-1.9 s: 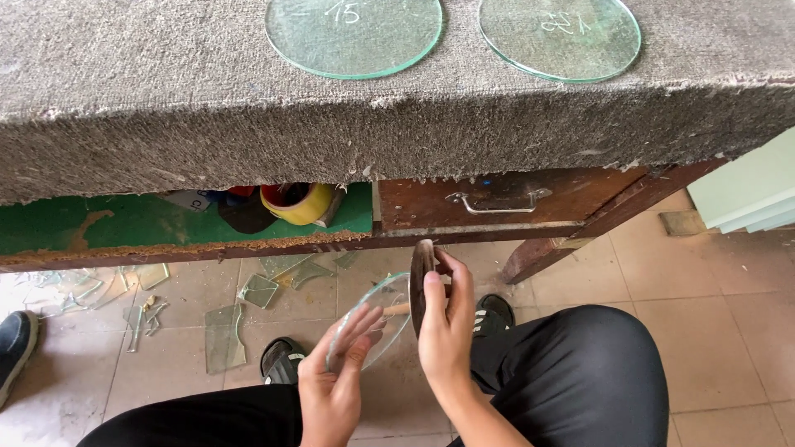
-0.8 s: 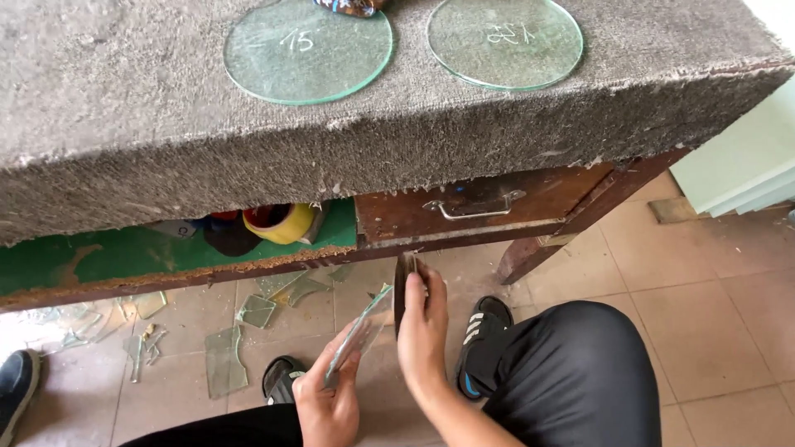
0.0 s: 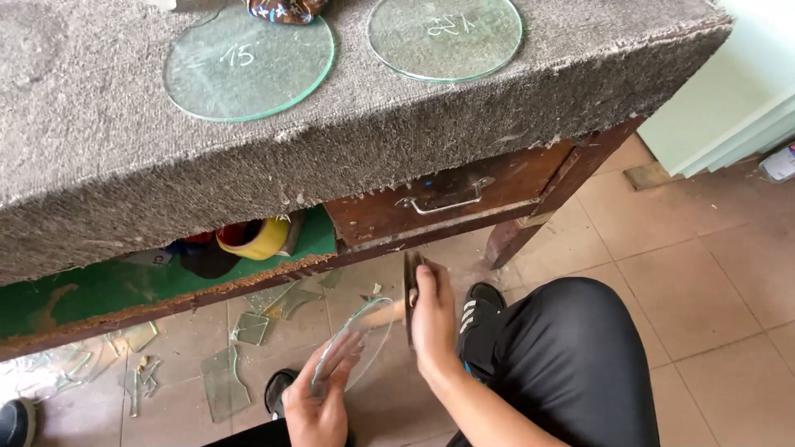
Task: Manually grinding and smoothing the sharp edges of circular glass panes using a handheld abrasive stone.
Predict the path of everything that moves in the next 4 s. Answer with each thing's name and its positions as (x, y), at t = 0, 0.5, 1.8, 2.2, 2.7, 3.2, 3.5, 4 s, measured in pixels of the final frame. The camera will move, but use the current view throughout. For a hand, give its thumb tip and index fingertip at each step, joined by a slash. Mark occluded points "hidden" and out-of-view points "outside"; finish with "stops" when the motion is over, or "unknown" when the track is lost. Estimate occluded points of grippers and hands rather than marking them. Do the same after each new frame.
gray half-round abrasive stone: (411, 298) (400, 315) stops
left hand: (344, 358)/(346, 338) (330, 351)/(326, 325) (337, 352)/(336, 326) (339, 352)/(338, 326) stops
right hand: (419, 274)/(407, 277) (416, 280)/(397, 293) stops

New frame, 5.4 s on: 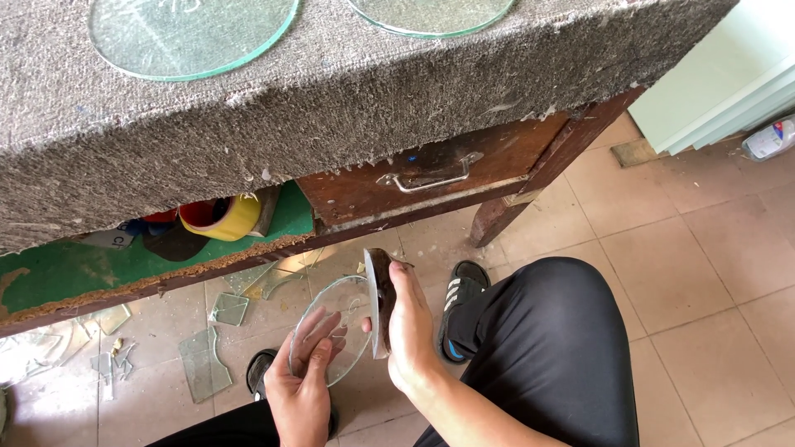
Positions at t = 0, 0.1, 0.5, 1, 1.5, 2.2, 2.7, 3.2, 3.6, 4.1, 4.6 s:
clear round glass pane: (332, 332) (332, 332) (332, 331) (332, 331) (331, 336) (325, 339) (326, 339) (314, 343) (322, 338) (321, 335) (272, 328)
gray half-round abrasive stone: (379, 302) (379, 302) (379, 302) (379, 302) (379, 300) (375, 300) (373, 301) (337, 298) (356, 290) (356, 288) (381, 289)
left hand: (323, 338)/(322, 311) (324, 337)/(323, 311) (324, 338)/(323, 312) (324, 337)/(324, 312) (323, 340)/(324, 315) (314, 332)/(315, 316) (315, 333)/(317, 317) (311, 338)/(315, 322) (318, 338)/(317, 321) (314, 340)/(309, 325) (252, 332)/(252, 313)
right hand: (396, 267)/(377, 272) (396, 267)/(377, 272) (396, 266)/(376, 273) (396, 266)/(377, 273) (397, 265)/(378, 270) (390, 268)/(373, 269) (387, 270)/(371, 273) (340, 293)/(344, 268) (352, 291)/(345, 277) (353, 288)/(347, 285) (398, 252)/(371, 255)

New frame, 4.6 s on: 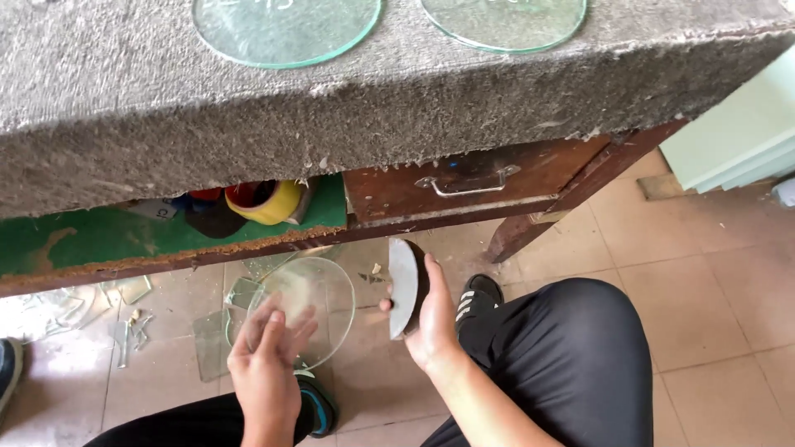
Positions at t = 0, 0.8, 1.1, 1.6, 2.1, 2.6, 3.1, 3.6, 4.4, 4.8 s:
clear round glass pane: (299, 313) (296, 307) (309, 319) (315, 328) (325, 322) (337, 330) stops
gray half-round abrasive stone: (406, 288) (373, 310) (378, 308) (379, 306) (383, 282) (355, 294) (369, 282) (375, 281) stops
left hand: (281, 313)/(282, 296) (269, 313)/(275, 305) (291, 315)/(286, 313) (309, 322)/(319, 306) (317, 327)/(328, 311) (331, 337)/(339, 336) (334, 332)/(344, 313) (333, 336)/(341, 324) (314, 317)/(328, 311) (320, 317)/(331, 312)
right hand: (427, 253)/(400, 254) (382, 285)/(353, 271) (388, 279)/(360, 269) (389, 276)/(362, 268) (380, 270)/(378, 253) (354, 294)/(361, 259) (367, 280)/(355, 264) (376, 278)/(371, 262) (392, 264)/(390, 239) (388, 267)/(385, 243)

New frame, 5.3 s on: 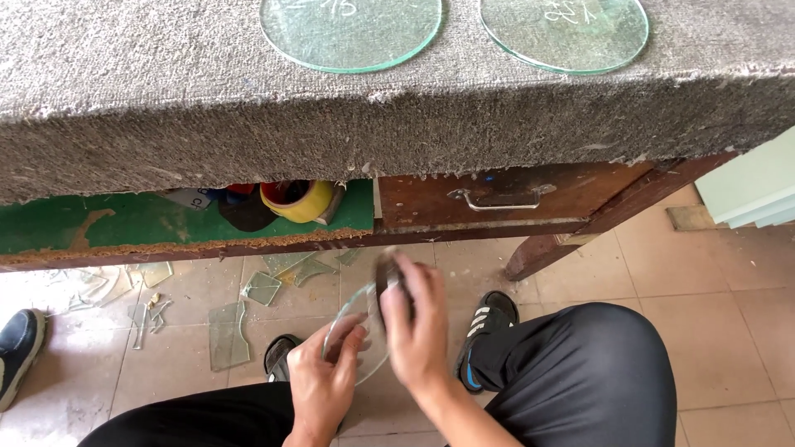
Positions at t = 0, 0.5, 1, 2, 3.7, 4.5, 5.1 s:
clear round glass pane: (358, 333) (341, 331) (341, 322) (334, 329) hidden (343, 338) (350, 330)
gray half-round abrasive stone: (390, 294) (378, 306) (422, 286) (378, 303) hidden hidden (395, 299)
left hand: (357, 329)/(363, 321) (354, 327)/(359, 317) (328, 320)/(336, 309) (342, 326)/(348, 312) unknown
right hand: (392, 284)/(392, 258) (397, 296)/(387, 278) (434, 264)/(421, 250) (383, 307)/(371, 275) unknown

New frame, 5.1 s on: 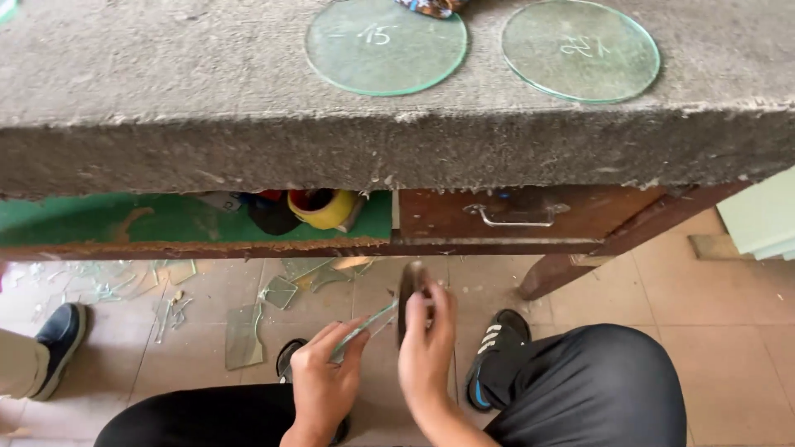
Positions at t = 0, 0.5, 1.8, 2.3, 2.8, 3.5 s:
clear round glass pane: (365, 329) (353, 329) (353, 303) (375, 329) (374, 326) (381, 328)
gray half-round abrasive stone: (410, 302) (425, 307) (441, 307) (434, 308) (416, 299) (419, 288)
left hand: (362, 332)/(367, 321) (341, 323)/(347, 319) (324, 317)/(323, 298) (368, 335)/(375, 304) (371, 337)/(380, 307) (365, 342)/(381, 313)
right hand: (414, 304)/(412, 284) (427, 282)/(418, 280) (460, 282)/(417, 264) (447, 283)/(422, 268) (426, 299)/(422, 270) (425, 291)/(415, 270)

